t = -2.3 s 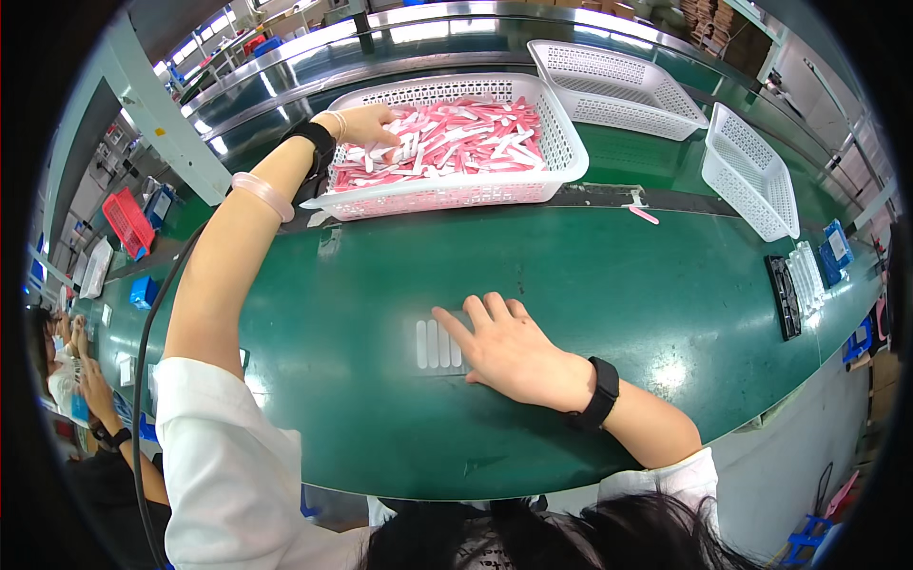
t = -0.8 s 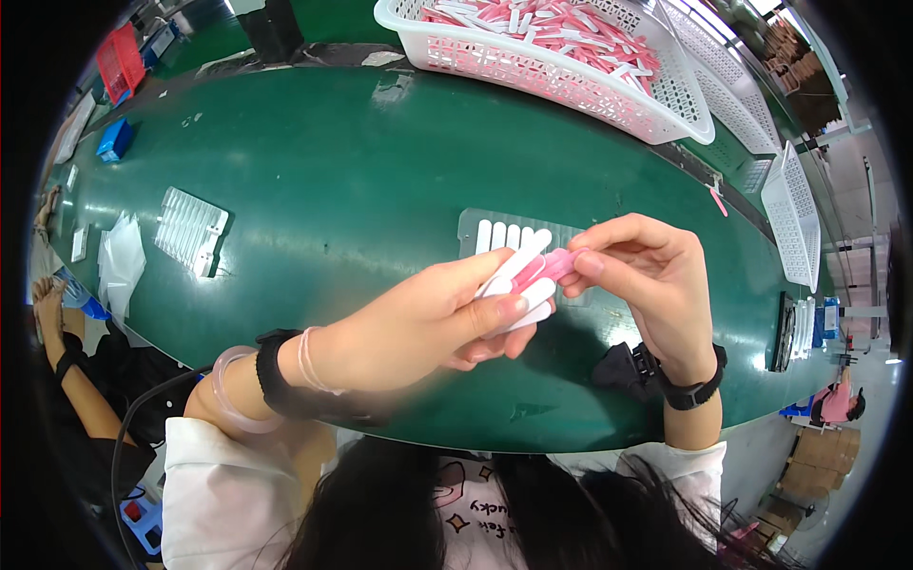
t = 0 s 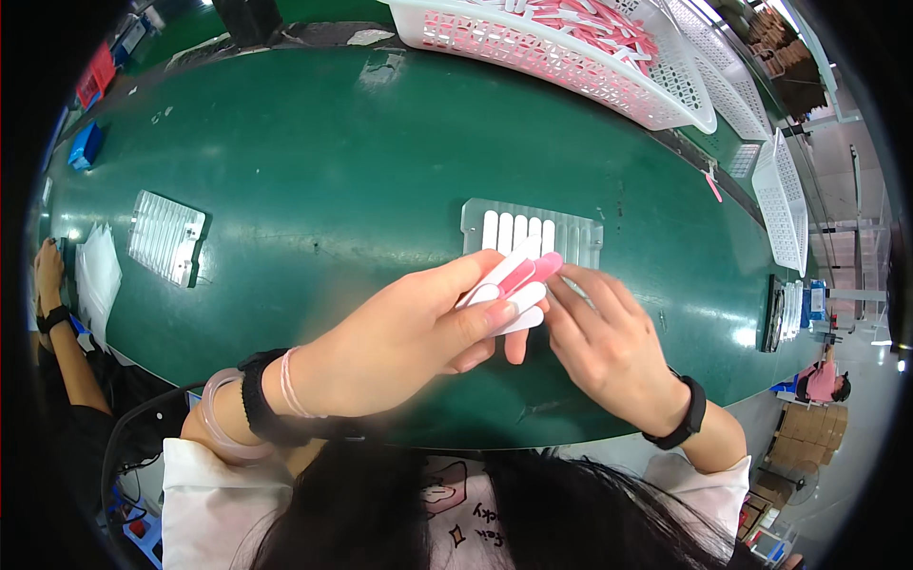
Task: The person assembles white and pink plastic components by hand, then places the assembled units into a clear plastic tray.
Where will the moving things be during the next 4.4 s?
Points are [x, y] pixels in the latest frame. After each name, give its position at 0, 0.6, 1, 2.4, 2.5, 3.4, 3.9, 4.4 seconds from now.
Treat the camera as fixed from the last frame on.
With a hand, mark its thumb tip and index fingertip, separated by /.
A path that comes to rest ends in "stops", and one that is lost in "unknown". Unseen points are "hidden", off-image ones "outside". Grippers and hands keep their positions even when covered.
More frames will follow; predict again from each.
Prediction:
clear slotted plastic tray: [532, 239] [532, 239] [532, 239] [532, 239] [532, 239] [532, 239] [530, 250] [416, 177]
bunch of pink and white plastic sticks: [511, 289] [502, 284] [495, 269] [484, 262] [482, 257] [505, 328] [504, 327] [512, 352]
left hand: [521, 298]/[538, 282] [513, 291]/[533, 266] [508, 268]/[529, 245] [499, 262]/[513, 236] [498, 254]/[510, 230] [531, 330]/[545, 313] [531, 331]/[546, 320] [521, 364]/[535, 357]
right hand: [567, 326]/[550, 284] [580, 293]/[578, 258] [574, 293]/[576, 251] [580, 228]/[575, 215] [612, 212]/[612, 200] [601, 257]/[593, 235] [588, 275]/[600, 206] [478, 226]/[499, 89]

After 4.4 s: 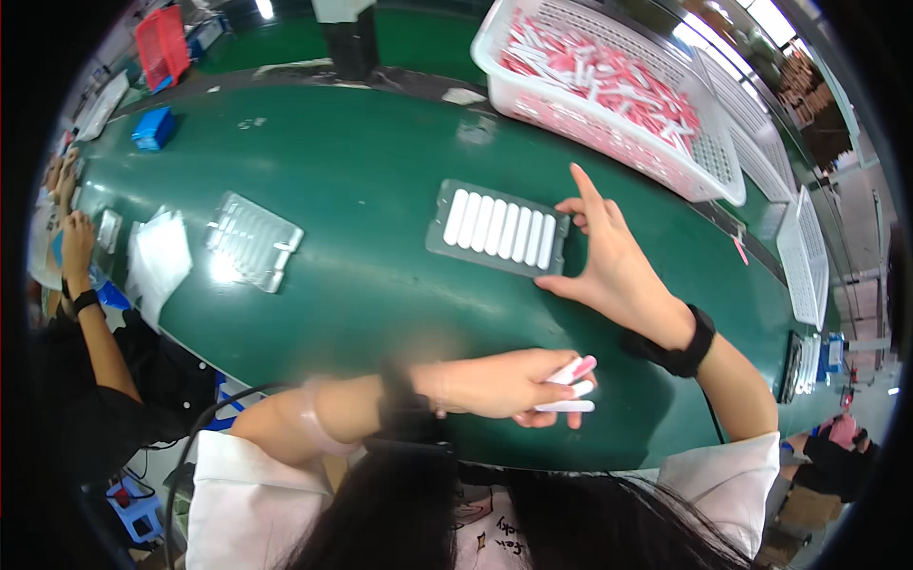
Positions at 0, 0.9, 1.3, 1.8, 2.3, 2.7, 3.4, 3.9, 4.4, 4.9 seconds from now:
clear slotted plastic tray: [498, 231] [257, 117] stops
clear slotted plastic tray: [253, 242] [307, 216] [598, 256] [631, 303] stops
bunch of pink and white plastic sticks: [569, 386] [572, 362] [555, 309] [574, 337] [568, 312] [558, 300] [564, 304] [563, 316] [563, 325] [560, 312]
left hand: [577, 396]/[587, 392] [577, 370]/[581, 368] [569, 328]/[582, 313] [589, 343]/[599, 324] [582, 312]/[589, 288] [573, 306]/[576, 279] [568, 319]/[580, 283] [567, 326]/[578, 305] [572, 331]/[588, 307] [570, 302]/[582, 272]
right hand: [550, 280]/[578, 166] [347, 249]/[313, 159] [621, 298]/[617, 207] [607, 312]/[611, 292] [630, 307]/[626, 285] [611, 270]/[615, 257] [590, 328]/[592, 265] [599, 313]/[596, 280] [637, 290]/[632, 274] [600, 353]/[606, 337]

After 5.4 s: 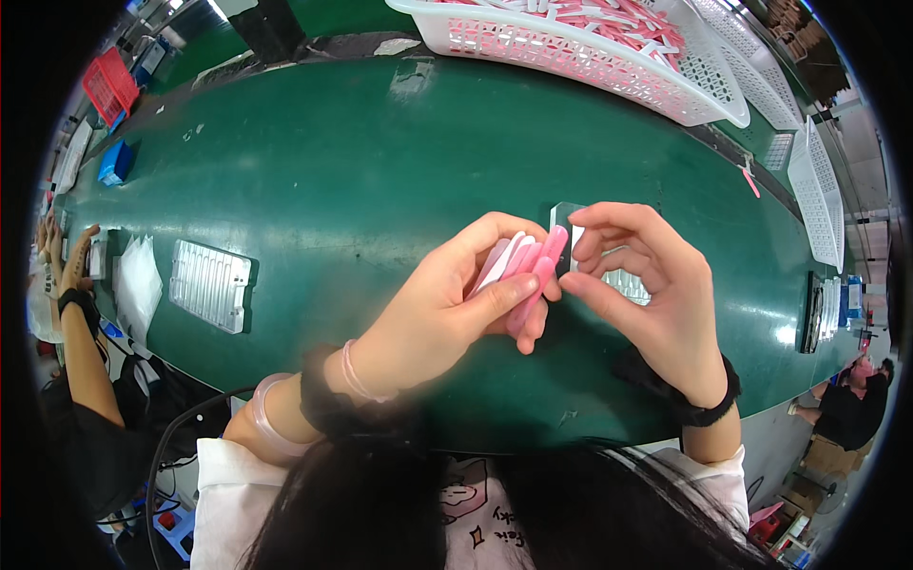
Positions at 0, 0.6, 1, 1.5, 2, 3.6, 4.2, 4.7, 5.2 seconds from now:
left hand: [536, 274]/[549, 241] [547, 283]/[541, 244] [543, 278]/[542, 235] [539, 271]/[543, 228] [551, 292]/[557, 276] [545, 295]/[555, 276] [547, 289]/[556, 270] [547, 280]/[557, 258] [549, 290]/[561, 265]
right hand: [579, 276]/[581, 234] [587, 286]/[578, 256] [579, 288]/[576, 261] [615, 209]/[622, 198] [592, 270]/[577, 216] [628, 222]/[627, 207] [597, 286]/[585, 227] [640, 225]/[642, 211] [584, 265]/[579, 252]

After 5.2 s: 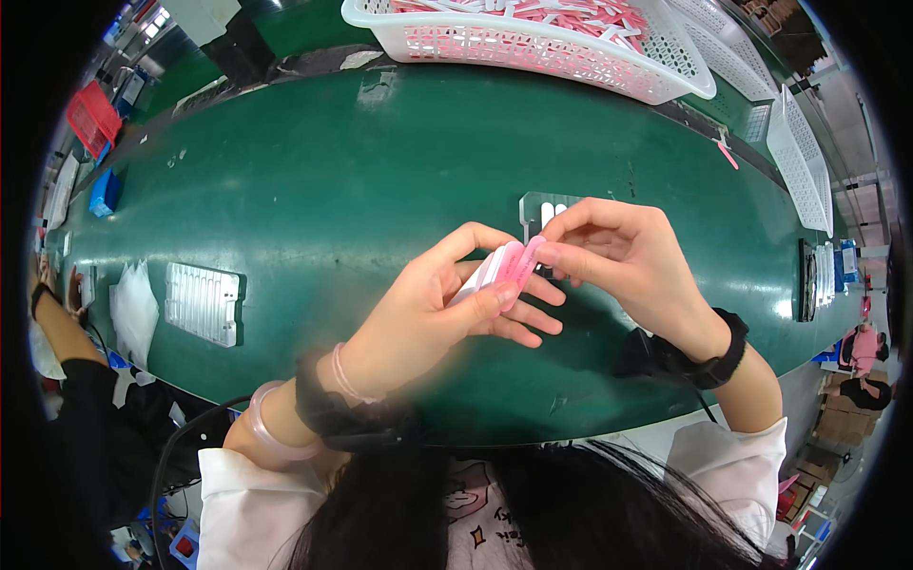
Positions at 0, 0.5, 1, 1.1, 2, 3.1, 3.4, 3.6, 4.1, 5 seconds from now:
clear slotted plastic tray: [578, 234] [578, 234] [578, 234] [578, 234] [578, 234] [578, 234] [589, 239] [585, 237] [274, 165] [176, 165]
clear slotted plastic tray: [203, 304] [203, 304] [203, 304] [203, 304] [203, 304] [203, 304] [203, 304] [203, 304] [203, 304] [382, 206]
bunch of pink and white plastic sticks: [496, 274] [502, 271] [499, 291] [492, 284] [519, 290] [496, 268] [500, 265] [499, 270] [542, 371] [538, 305]
left hand: [518, 277]/[531, 253] [516, 277]/[531, 252] [528, 293]/[541, 276] [520, 285]/[536, 270] [530, 305]/[548, 257] [503, 268]/[532, 257] [516, 258]/[540, 243] [509, 270]/[532, 252] [542, 371]/[566, 372] [537, 328]/[547, 310]
right hand: [552, 250]/[549, 238] [637, 279]/[626, 257] [593, 264]/[582, 249] [624, 225]/[621, 220] [568, 297]/[563, 257] [644, 214]/[644, 203] [641, 261]/[635, 193] [641, 290]/[631, 185] [334, 188]/[317, 84] [434, 243]/[371, 146]

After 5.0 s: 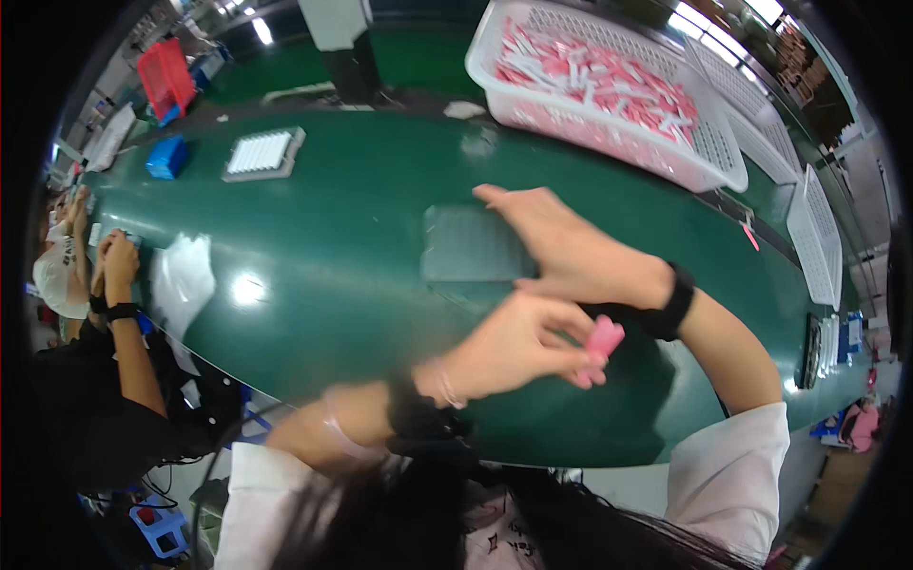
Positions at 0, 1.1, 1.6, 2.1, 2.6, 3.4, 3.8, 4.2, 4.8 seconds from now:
clear slotted plastic tray: [482, 244] [612, 305] [612, 305] [612, 305] [612, 305] [612, 305] [616, 300] [607, 331] [607, 331]
bunch of pink and white plastic sticks: [601, 345] [562, 295] [550, 301] [551, 296] [547, 306] hidden hidden hidden hidden
left hand: [599, 362]/[606, 351] [565, 300]/[569, 289] [552, 302]/[555, 297] [546, 298]/[552, 298] [548, 311]/[556, 308] [550, 323]/[560, 337] [545, 300]/[559, 315] [562, 107]/[569, 88] [520, 96]/[519, 78]
right hand: [517, 284]/[483, 192] [599, 273]/[601, 251] [612, 279]/[604, 270] [607, 359]/[600, 322] [634, 316]/[629, 298] [633, 282]/[635, 277] [626, 348]/[643, 251] [575, 321]/[579, 222] unknown

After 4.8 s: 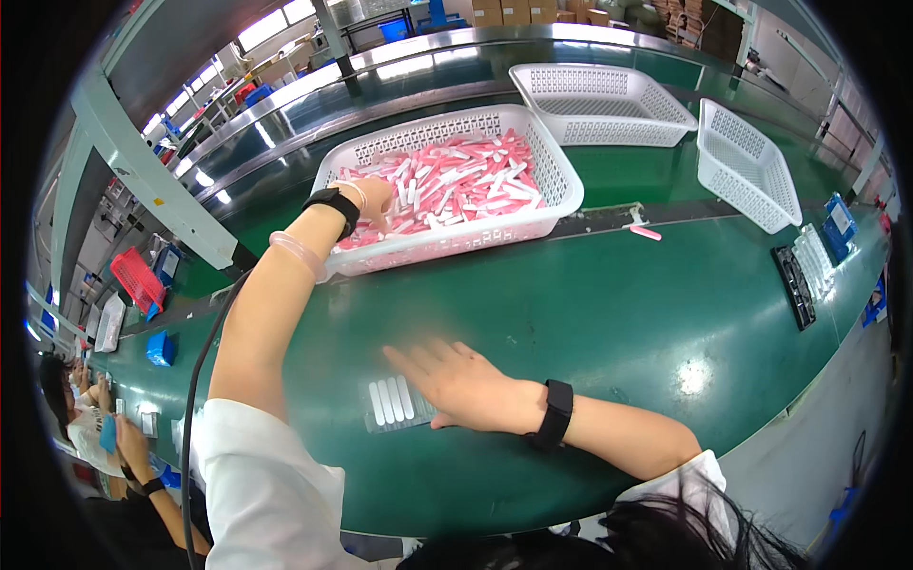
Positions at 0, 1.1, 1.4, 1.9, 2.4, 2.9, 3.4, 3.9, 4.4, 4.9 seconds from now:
bunch of pink and white plastic sticks: [391, 207] [369, 151] [384, 352] [407, 415] [404, 409] [413, 424] [406, 411] [424, 442] [421, 432] [415, 440]
left hand: [380, 231]/[376, 214] [373, 147]/[383, 148] [386, 364]/[401, 348] [411, 427]/[424, 416] [398, 421]/[425, 413] [408, 437]/[431, 423] [401, 426]/[426, 402] [418, 450]/[448, 444] [425, 443]/[445, 439] [420, 442]/[443, 440]

